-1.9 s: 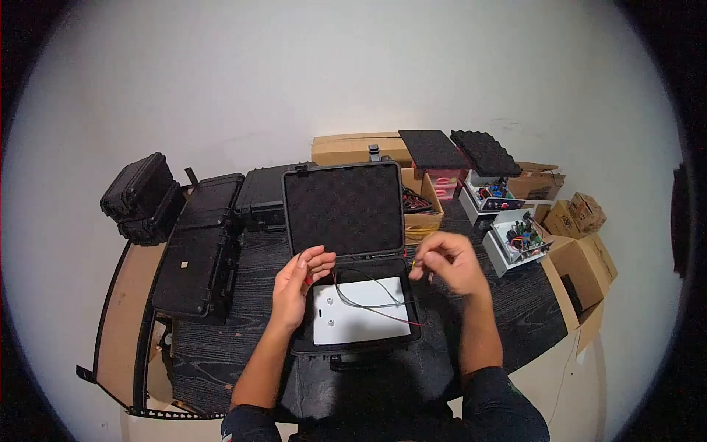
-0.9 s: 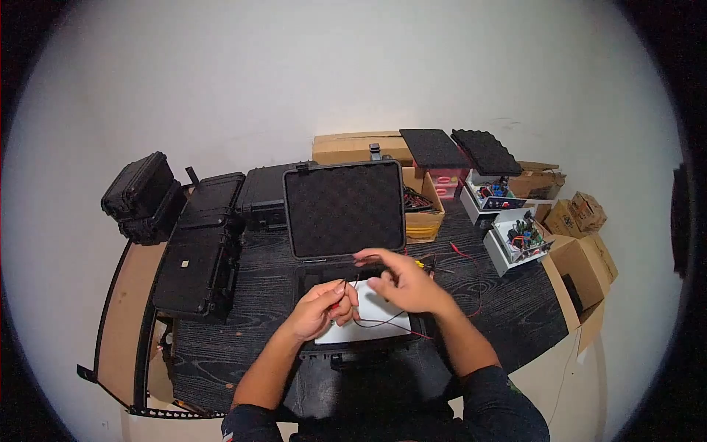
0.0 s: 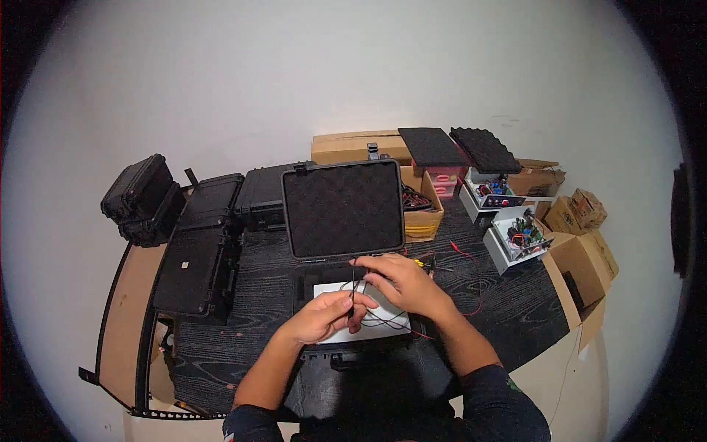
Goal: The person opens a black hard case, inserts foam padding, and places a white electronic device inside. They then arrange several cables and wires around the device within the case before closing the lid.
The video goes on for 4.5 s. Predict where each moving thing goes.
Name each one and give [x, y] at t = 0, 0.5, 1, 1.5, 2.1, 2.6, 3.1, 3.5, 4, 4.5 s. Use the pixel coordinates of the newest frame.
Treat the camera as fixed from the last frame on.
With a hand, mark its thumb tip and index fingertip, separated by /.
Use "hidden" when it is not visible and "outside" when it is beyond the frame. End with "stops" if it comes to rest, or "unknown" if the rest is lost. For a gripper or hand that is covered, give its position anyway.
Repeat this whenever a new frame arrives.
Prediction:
red and black test leads with clips: [370, 315] [376, 321] [342, 278] [354, 240] [345, 246] [346, 273] [331, 301] [350, 301] [327, 293] [350, 297]
left hand: [349, 295]/[375, 305] [351, 304]/[358, 326] [262, 263]/[284, 259] [225, 257]/[240, 254] [198, 262]/[209, 250] [324, 287]/[349, 306] [279, 269]/[306, 270] [347, 314]/[355, 343] [270, 267]/[297, 257] [347, 291]/[346, 304]
right hand: [371, 281]/[360, 260] [361, 290]/[354, 285] [357, 283]/[354, 290] [456, 230]/[453, 242] [467, 236]/[476, 242] [378, 279]/[368, 241] [341, 315]/[332, 308] [338, 314]/[330, 268] [343, 310]/[343, 319] [358, 304]/[358, 306]

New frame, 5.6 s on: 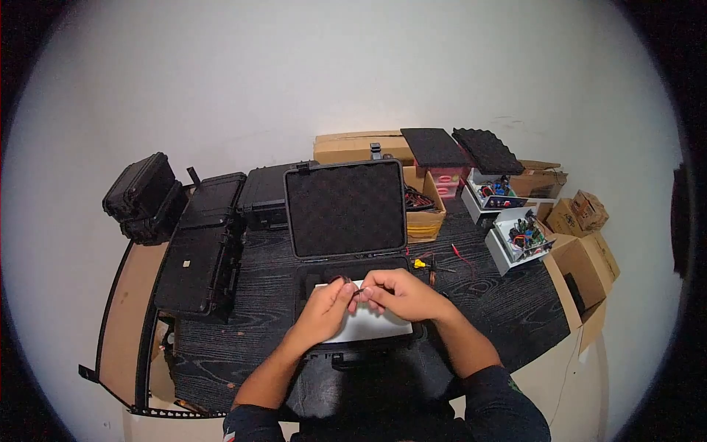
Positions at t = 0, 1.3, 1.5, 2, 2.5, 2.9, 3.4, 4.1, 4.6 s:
red and black test leads with clips: [353, 290] [357, 304] [323, 279] [332, 277] [334, 279] [350, 304] [326, 283] [355, 297] [347, 299]
left hand: [351, 285]/[356, 300] [351, 307]/[347, 333] [292, 278]/[313, 304] [350, 284]/[350, 284] [347, 297]/[337, 294] [352, 316]/[353, 331] [324, 265]/[337, 267] [351, 298]/[358, 320] [353, 300]/[362, 308]
right hand: [363, 292]/[363, 301] [368, 295]/[368, 297] [366, 290]/[365, 292] [363, 306]/[361, 305] [374, 287]/[377, 295] [372, 277]/[368, 280] [352, 318]/[352, 313] [352, 306]/[346, 290] [361, 305]/[344, 290]

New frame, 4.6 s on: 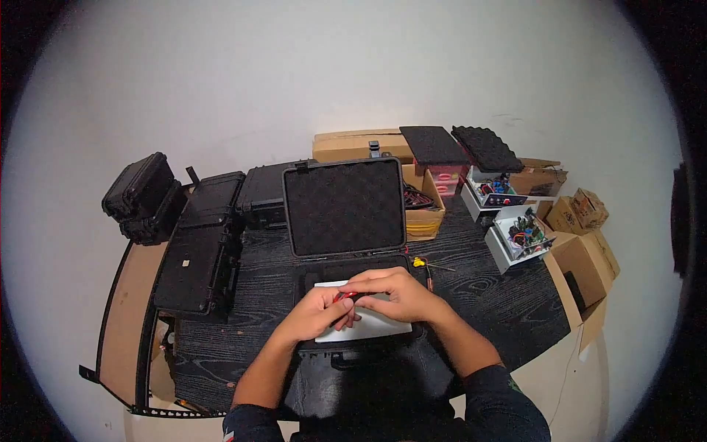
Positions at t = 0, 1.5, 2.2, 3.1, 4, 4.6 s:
red and black test leads with clips: [346, 298] [297, 320] [302, 320] [296, 319] [308, 313] hidden
left hand: [353, 299]/[362, 307] [306, 332]/[290, 312] [297, 330]/[296, 310] [303, 324]/[294, 318] [309, 322]/[304, 317] [336, 323]/[322, 296]
right hand: [360, 304]/[344, 288] [308, 317]/[293, 306] [311, 322]/[300, 310] [308, 317]/[303, 310] [311, 298]/[311, 293] [415, 182]/[417, 177]

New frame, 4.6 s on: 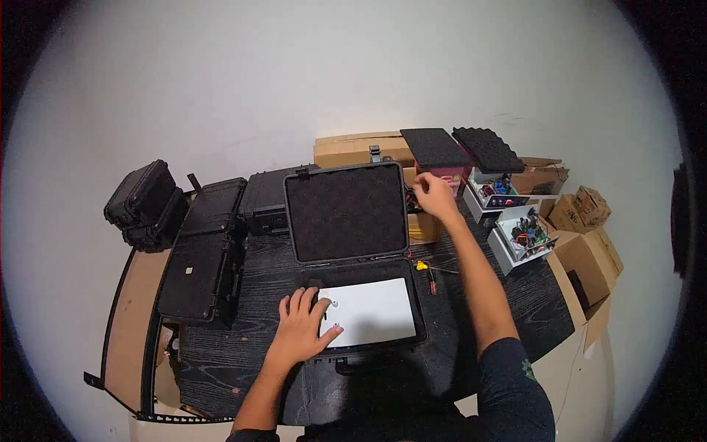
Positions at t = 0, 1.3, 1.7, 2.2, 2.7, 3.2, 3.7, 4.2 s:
black cable with plug and copper clamp: [431, 271] [430, 200] [456, 213] [460, 243] [446, 229] [412, 264] [371, 292] [375, 298]
left hand: [340, 329]/[325, 302] [341, 324]/[329, 298] [379, 318]/[379, 292] [381, 314]/[376, 299] [375, 311]/[371, 299] [382, 305]/[373, 265] [325, 280]/[367, 279] [335, 274]/[339, 239]
right hand: [417, 186]/[418, 180] [456, 186]/[451, 178] [477, 202]/[478, 188] [438, 191]/[439, 182] [429, 177]/[424, 170] [413, 263]/[403, 254] [381, 301]/[375, 288] [406, 296]/[402, 292]

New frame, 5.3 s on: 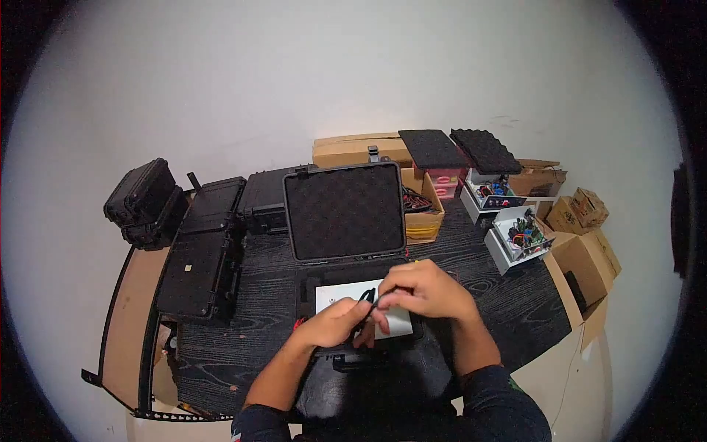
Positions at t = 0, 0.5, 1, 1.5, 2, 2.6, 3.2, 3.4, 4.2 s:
black cable with plug and copper clamp: [368, 302] [327, 287] [357, 293] [319, 280] [366, 289] [332, 288] [358, 308] [336, 305] [299, 272]
left hand: [372, 303]/[381, 325] [298, 268]/[319, 248] [353, 293]/[360, 323] [332, 269]/[344, 250] [381, 299]/[383, 288] [352, 283]/[366, 270] [365, 309]/[361, 337] [336, 292]/[343, 307] [304, 271]/[307, 275]
right hand: [384, 300]/[380, 293] [383, 297]/[385, 293] [376, 288]/[372, 280] [374, 317]/[369, 312] [397, 304]/[395, 300] [373, 327]/[368, 320] [373, 323]/[350, 294] [353, 313]/[319, 277] [309, 271]/[301, 259]

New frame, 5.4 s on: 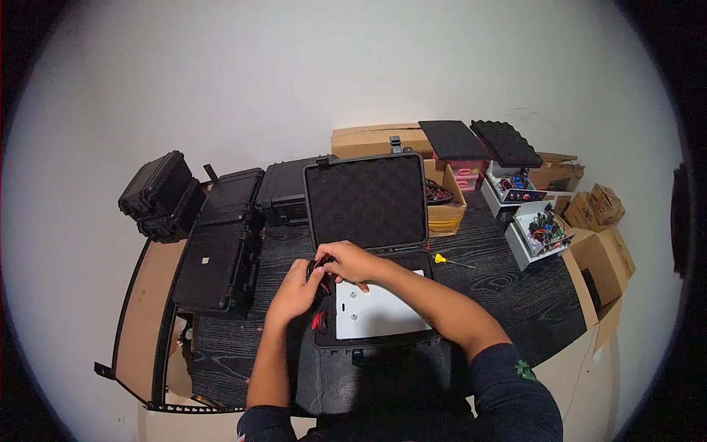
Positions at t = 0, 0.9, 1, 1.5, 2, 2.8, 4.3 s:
black cable with plug and copper clamp: [323, 269] [330, 262] [337, 260] [348, 258] [352, 259] [341, 270] [347, 270]
left hand: [320, 268]/[313, 269] [325, 273]/[321, 267] [325, 274]/[322, 265] [331, 265]/[333, 257] [334, 268]/[341, 261] [325, 281]/[306, 267] [330, 267]/[327, 262]
right hand: [326, 269]/[320, 263] [338, 260]/[338, 241] [352, 268]/[357, 249] [370, 261]/[367, 252] [371, 261]/[367, 254] [367, 269]/[373, 265] [362, 284]/[364, 270]

